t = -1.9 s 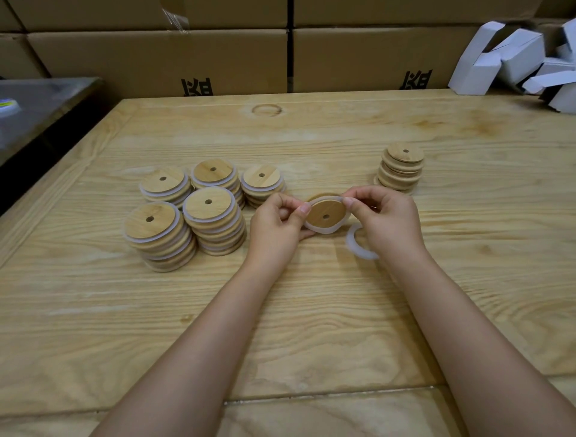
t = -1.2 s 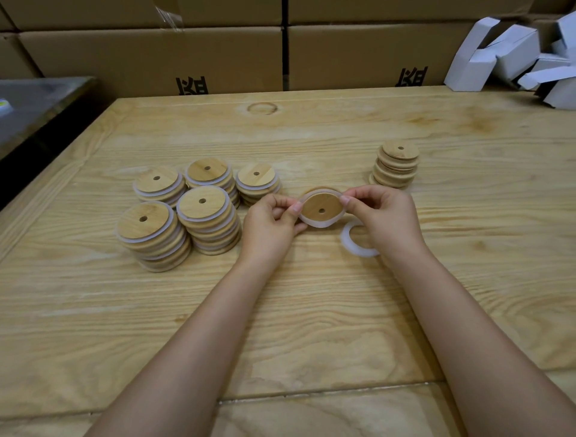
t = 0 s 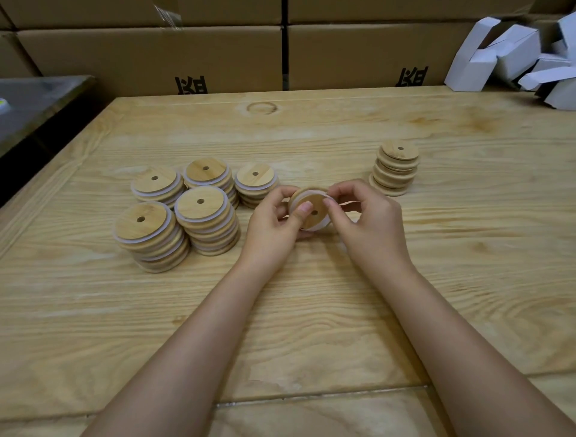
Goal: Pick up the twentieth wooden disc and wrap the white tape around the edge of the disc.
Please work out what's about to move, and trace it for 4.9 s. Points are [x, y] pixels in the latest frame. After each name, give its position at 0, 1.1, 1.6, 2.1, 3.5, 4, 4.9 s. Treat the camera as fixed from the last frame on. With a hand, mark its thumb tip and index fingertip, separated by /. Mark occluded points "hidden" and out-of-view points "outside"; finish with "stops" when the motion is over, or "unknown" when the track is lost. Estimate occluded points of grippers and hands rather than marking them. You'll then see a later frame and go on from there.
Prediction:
wooden disc with hole: [311, 210] [316, 207] [299, 204] [300, 206] [324, 226] [308, 211] [307, 211]
white tape ring: [311, 211] [316, 207] [301, 207] [300, 208] [324, 225] [309, 211] [308, 211]
left hand: [309, 201]/[307, 194] [315, 206]/[308, 196] [298, 200]/[301, 183] [298, 197]/[297, 185] [319, 214]/[318, 202] [303, 210]/[306, 190] [298, 206]/[300, 188]
right hand: [327, 199]/[327, 195] [332, 190]/[333, 190] [322, 195]/[322, 199] [321, 197]/[321, 197] [328, 195]/[329, 196] [323, 201]/[326, 202] [328, 201]/[332, 207]

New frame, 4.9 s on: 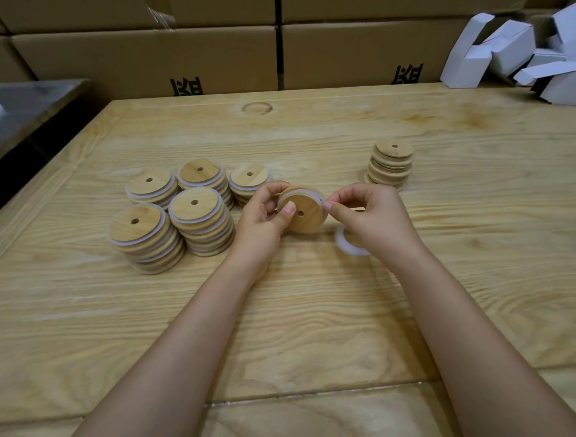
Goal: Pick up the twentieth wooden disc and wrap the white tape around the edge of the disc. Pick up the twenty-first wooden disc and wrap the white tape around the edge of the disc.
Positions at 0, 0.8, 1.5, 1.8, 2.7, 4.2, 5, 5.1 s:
wooden disc with hole: [301, 211] [295, 204] [295, 206] [308, 214] [248, 169] stops
white tape ring: [302, 211] [296, 205] [295, 207] [307, 215] [247, 171] stops
wooden disc with hole: [393, 149] [393, 149] [393, 149] [393, 149] [393, 149] [336, 169] [299, 206] [300, 208]
left hand: [293, 206]/[294, 188] [281, 189]/[286, 181] [283, 188]/[288, 183] [280, 192]/[299, 191] [288, 214]/[302, 206] [276, 182]/[302, 190] [294, 201]/[297, 178] [296, 201]/[299, 179]
right hand: [321, 201]/[326, 206] [321, 204]/[314, 190] [313, 210]/[315, 172] [284, 231]/[307, 177] [231, 184]/[248, 141] [321, 183]/[336, 162] [362, 221]/[357, 216] [365, 217]/[360, 215]

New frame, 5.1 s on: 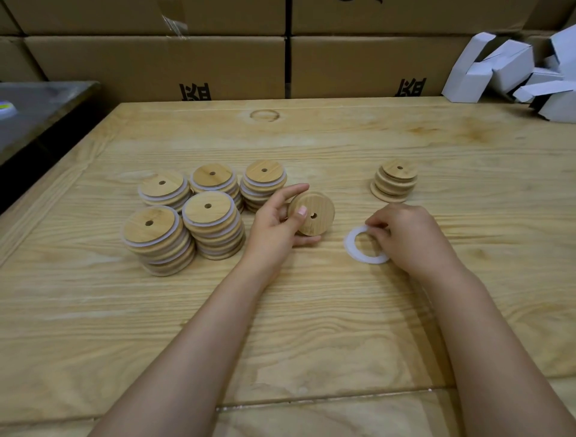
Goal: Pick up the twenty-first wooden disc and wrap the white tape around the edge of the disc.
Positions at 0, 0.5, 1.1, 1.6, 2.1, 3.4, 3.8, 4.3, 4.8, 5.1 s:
wooden disc with hole: [312, 214] [314, 216] [325, 223] [321, 219] [322, 216] [320, 220] [313, 214] [319, 216] [313, 227] [309, 226]
white tape ring: [367, 244] [363, 229] [328, 218] [326, 218] [327, 214] [323, 218] [320, 211] [323, 213] [317, 228] [315, 227]
left hand: [306, 208]/[310, 186] [308, 209]/[315, 188] [318, 207]/[316, 208] [308, 204]/[303, 211] [302, 200]/[301, 204] [313, 207]/[318, 205] [298, 200]/[308, 196] [307, 204]/[315, 202] [313, 206]/[315, 199] [308, 205]/[304, 196]
right hand: [373, 225]/[367, 222] [374, 210]/[372, 215] [343, 206]/[343, 207] [343, 204]/[344, 205] [343, 203]/[344, 205] [333, 207]/[337, 206] [338, 201]/[340, 206] [341, 203]/[340, 204] [326, 210]/[330, 210] [329, 209]/[332, 213]

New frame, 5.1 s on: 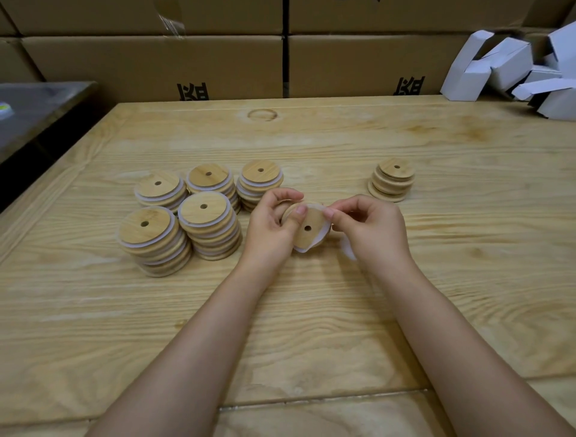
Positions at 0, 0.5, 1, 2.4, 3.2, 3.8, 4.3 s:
wooden disc with hole: [305, 226] [304, 222] [310, 221] [301, 211] [301, 217] [313, 224] [308, 196]
white tape ring: [308, 227] [306, 223] [312, 220] [303, 211] [302, 218] [314, 226] [308, 198]
left hand: [305, 205]/[300, 195] [299, 201]/[303, 188] [309, 205]/[314, 203] [290, 195]/[294, 189] [293, 197]/[310, 197] [302, 205]/[316, 201] [301, 210]/[302, 245]
right hand: [325, 208]/[328, 213] [324, 209]/[326, 215] [326, 204]/[330, 206] [327, 209]/[330, 217] [324, 206]/[322, 197] [291, 246]/[306, 189] [294, 204]/[305, 172]

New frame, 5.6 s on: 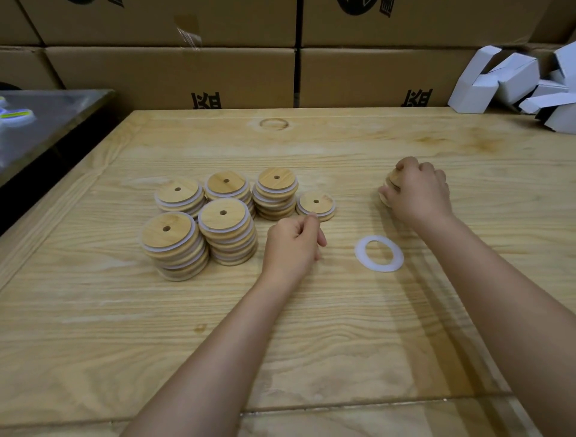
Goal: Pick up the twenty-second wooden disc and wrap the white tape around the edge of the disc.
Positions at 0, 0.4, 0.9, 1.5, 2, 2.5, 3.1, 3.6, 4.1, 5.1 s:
wooden disc with hole: [399, 178] [344, 202] [320, 215] [327, 223] [323, 221] [336, 230] [337, 230] [342, 227] [338, 226] [335, 223]
white tape ring: [379, 253] [379, 253] [376, 253] [373, 254] [365, 236] [336, 227] [337, 228] [343, 226] [340, 224] [335, 221]
left hand: [311, 215]/[323, 242] [306, 196]/[318, 197] [304, 201]/[307, 189] [311, 208]/[317, 196] [309, 208]/[312, 202] [333, 217]/[328, 215] [318, 211]/[317, 215] [329, 215]/[321, 215] [316, 211]/[315, 216] [312, 211]/[311, 213]
right hand: [382, 185]/[403, 167] [322, 221]/[339, 175] [328, 229]/[334, 197] [386, 237]/[378, 239] [371, 215]/[367, 219] [347, 212]/[348, 214] [348, 213]/[348, 213] [354, 209]/[354, 211] [354, 209]/[355, 212] [348, 214]/[350, 212]

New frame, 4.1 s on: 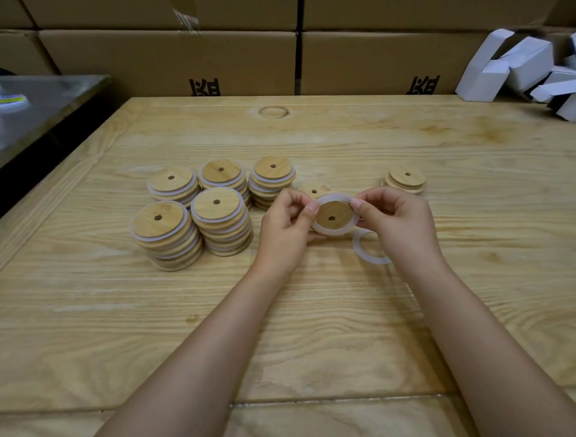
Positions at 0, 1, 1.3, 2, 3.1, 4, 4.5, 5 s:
wooden disc with hole: [332, 216] [329, 213] [343, 222] [321, 208] [317, 213] [323, 218] [320, 214] [317, 210]
white tape ring: [335, 214] [330, 211] [343, 220] [323, 209] [319, 213] [323, 219] [322, 216] [318, 210]
left hand: [313, 202]/[312, 206] [309, 201]/[307, 203] [331, 211]/[333, 200] [305, 199]/[314, 192] [309, 196]/[316, 190] [323, 204]/[323, 197] [317, 202]/[319, 193] [311, 197]/[308, 188]
right hand: [352, 200]/[352, 203] [345, 204]/[347, 203] [353, 201]/[349, 197] [344, 199]/[343, 200] [338, 201]/[341, 205] stops

